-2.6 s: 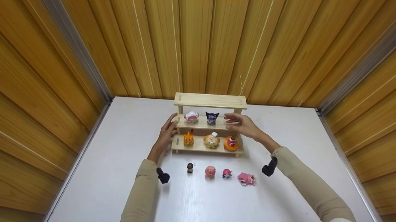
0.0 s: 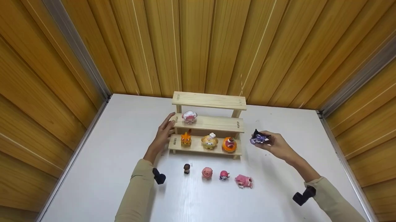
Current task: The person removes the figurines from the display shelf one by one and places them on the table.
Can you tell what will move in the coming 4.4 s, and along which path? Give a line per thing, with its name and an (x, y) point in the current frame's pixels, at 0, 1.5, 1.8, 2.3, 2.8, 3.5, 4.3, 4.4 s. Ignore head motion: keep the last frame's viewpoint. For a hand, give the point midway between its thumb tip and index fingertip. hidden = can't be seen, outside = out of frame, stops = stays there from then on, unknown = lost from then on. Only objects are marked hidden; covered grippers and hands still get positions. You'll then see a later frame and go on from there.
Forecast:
black and purple figurine: (259, 138) (267, 181) stops
right hand: (258, 143) (267, 185) (268, 186) (267, 184) (271, 181) (262, 155) (243, 133) (238, 130)

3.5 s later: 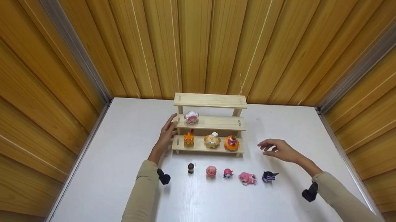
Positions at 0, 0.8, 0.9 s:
right hand: (264, 152) (245, 131) (240, 128)

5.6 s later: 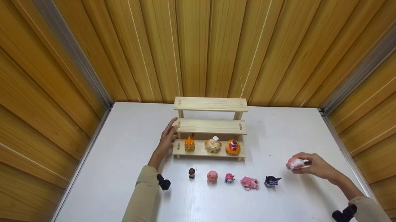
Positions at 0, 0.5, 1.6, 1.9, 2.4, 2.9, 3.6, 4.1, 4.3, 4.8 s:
pink figurine with white hat: (295, 164) (296, 182) (293, 186) (293, 185) (291, 182) stops
right hand: (295, 168) (296, 187) (294, 189) (293, 188) (296, 183) (294, 164) (257, 147) (242, 146) (239, 147) (235, 149)

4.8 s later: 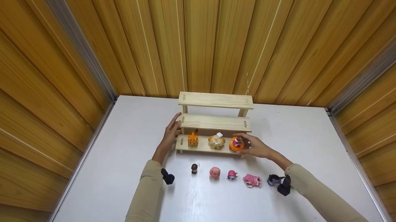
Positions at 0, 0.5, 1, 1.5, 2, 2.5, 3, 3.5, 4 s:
round orange and pink figurine: (236, 144) (236, 143) (237, 144) (242, 147) (258, 148) (288, 153) (307, 162) (313, 173) (313, 180)
right hand: (238, 146) (236, 146) (236, 147) (240, 151) (258, 152) (286, 156) (306, 165) (312, 176) (312, 183)

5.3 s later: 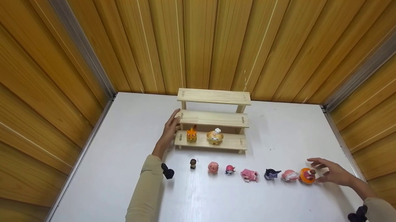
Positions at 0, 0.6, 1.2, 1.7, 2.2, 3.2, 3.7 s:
right hand: (314, 172) (305, 143) (267, 138) (251, 138) (240, 139) (221, 140) (216, 141)

